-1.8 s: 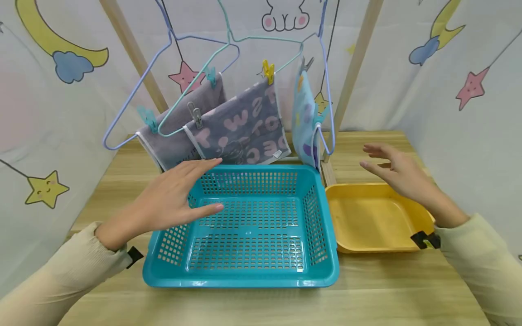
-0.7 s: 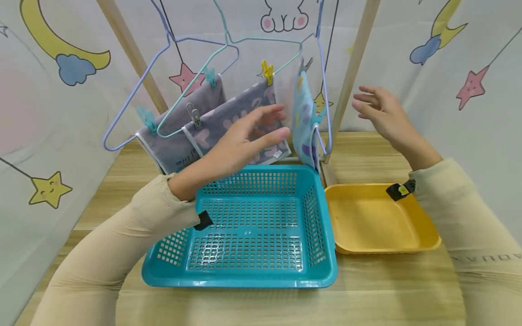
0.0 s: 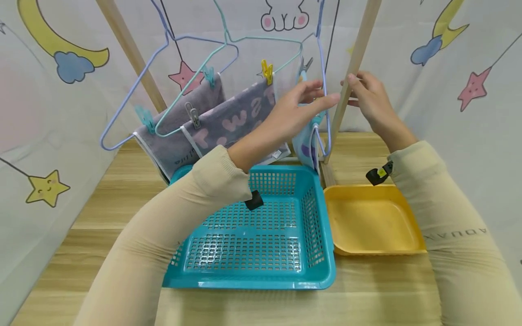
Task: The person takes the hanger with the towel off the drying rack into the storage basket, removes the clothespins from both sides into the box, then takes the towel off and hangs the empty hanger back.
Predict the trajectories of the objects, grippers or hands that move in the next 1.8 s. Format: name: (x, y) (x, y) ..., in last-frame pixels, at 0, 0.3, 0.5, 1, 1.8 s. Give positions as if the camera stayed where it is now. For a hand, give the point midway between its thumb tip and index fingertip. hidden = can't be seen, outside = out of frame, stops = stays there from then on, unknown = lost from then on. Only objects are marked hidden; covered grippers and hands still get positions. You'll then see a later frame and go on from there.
lavender wire hanger: (321, 59) (321, 59) (319, 57) (315, 48) (320, 30)
light blue polka-dot towel: (306, 139) (306, 139) (305, 143) (303, 129) (310, 117)
gray clothespin: (306, 65) (306, 65) (306, 65) (325, 67) (334, 58)
left hand: (323, 90) (336, 93) (334, 95) (311, 86) (303, 77)
right hand: (341, 76) (344, 67) stops

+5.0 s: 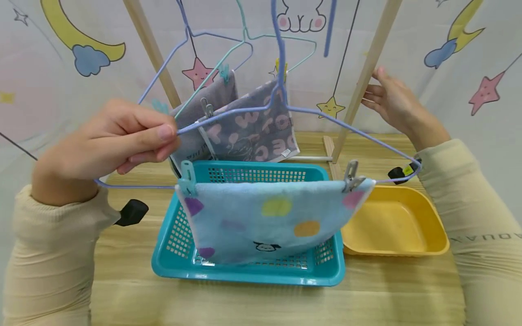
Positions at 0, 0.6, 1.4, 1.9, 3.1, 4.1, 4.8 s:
lavender wire hanger: (279, 107) (279, 153) (277, 165) (273, 162) (258, 168) stops
gray clothespin: (352, 177) (333, 201) (319, 208) (316, 208) (309, 205) stops
teal clothespin: (188, 179) (196, 191) (209, 195) (212, 201) (208, 211) stops
left hand: (160, 147) (187, 172) (208, 180) (212, 178) (205, 185) (182, 182) (183, 186)
right hand: (364, 69) (364, 78) (354, 136) (346, 167) (335, 185) (318, 194) (306, 197)

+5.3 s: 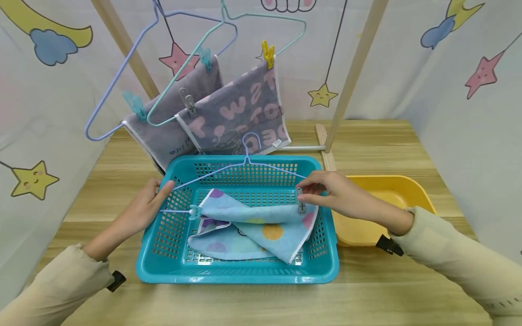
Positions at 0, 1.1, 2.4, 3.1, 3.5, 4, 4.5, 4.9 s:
gray clothespin: (301, 201) (309, 192) (360, 172) (336, 207) (336, 207) (336, 207) (336, 207) hidden
right hand: (294, 194) (306, 183) (355, 168) (354, 172) (345, 165) (317, 159) (272, 168) (235, 188)

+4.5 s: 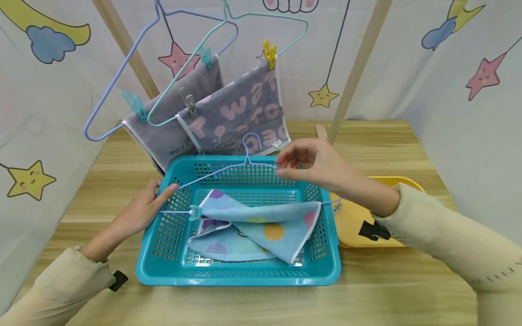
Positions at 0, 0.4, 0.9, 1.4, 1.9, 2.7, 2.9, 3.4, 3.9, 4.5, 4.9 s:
teal clothespin: (195, 213) (195, 213) (195, 213) (195, 213) (194, 215) (193, 211) (194, 210) (205, 191) (232, 183) (287, 161) (326, 162)
right hand: (273, 169) (236, 190) (213, 204) (197, 213) (193, 218) (193, 211) (194, 207) (203, 197) (229, 187) (282, 165) (319, 165)

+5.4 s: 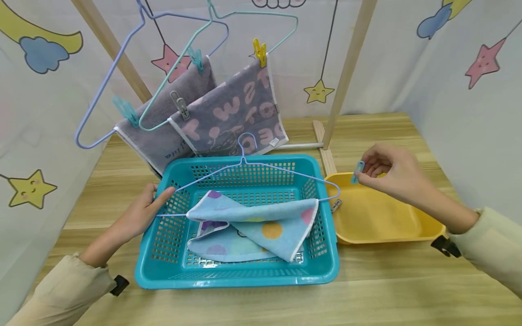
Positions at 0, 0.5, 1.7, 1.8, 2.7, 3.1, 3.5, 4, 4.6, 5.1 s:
lavender wire hanger: (243, 162) (243, 162) (243, 163) (243, 163) (243, 163) (243, 163) (243, 164) (243, 164) (245, 158) (246, 150)
teal clothespin: (358, 172) (343, 209) stops
left hand: (167, 190) (167, 190) (155, 186) (154, 184) (202, 166) (212, 168) (214, 172) (214, 177) (211, 174) (209, 167)
right hand: (352, 172) (361, 178) (350, 181) stops

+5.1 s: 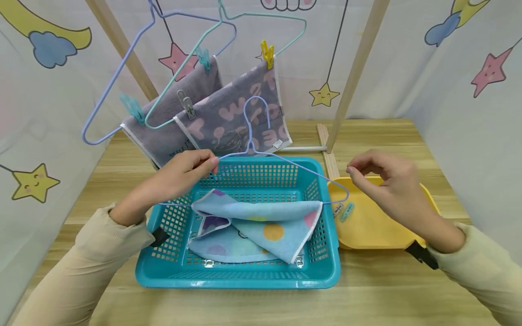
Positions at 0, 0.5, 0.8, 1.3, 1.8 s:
lavender wire hanger: (250, 151) (252, 135) (251, 126) (245, 113) (246, 99)
light blue polka-dot towel: (254, 226) (250, 218) (248, 214) (244, 209) (245, 200)
left hand: (213, 167) (206, 155) (205, 148) (197, 136) (195, 124)
right hand: (343, 171) (300, 180) (280, 180) (270, 165) (271, 161)

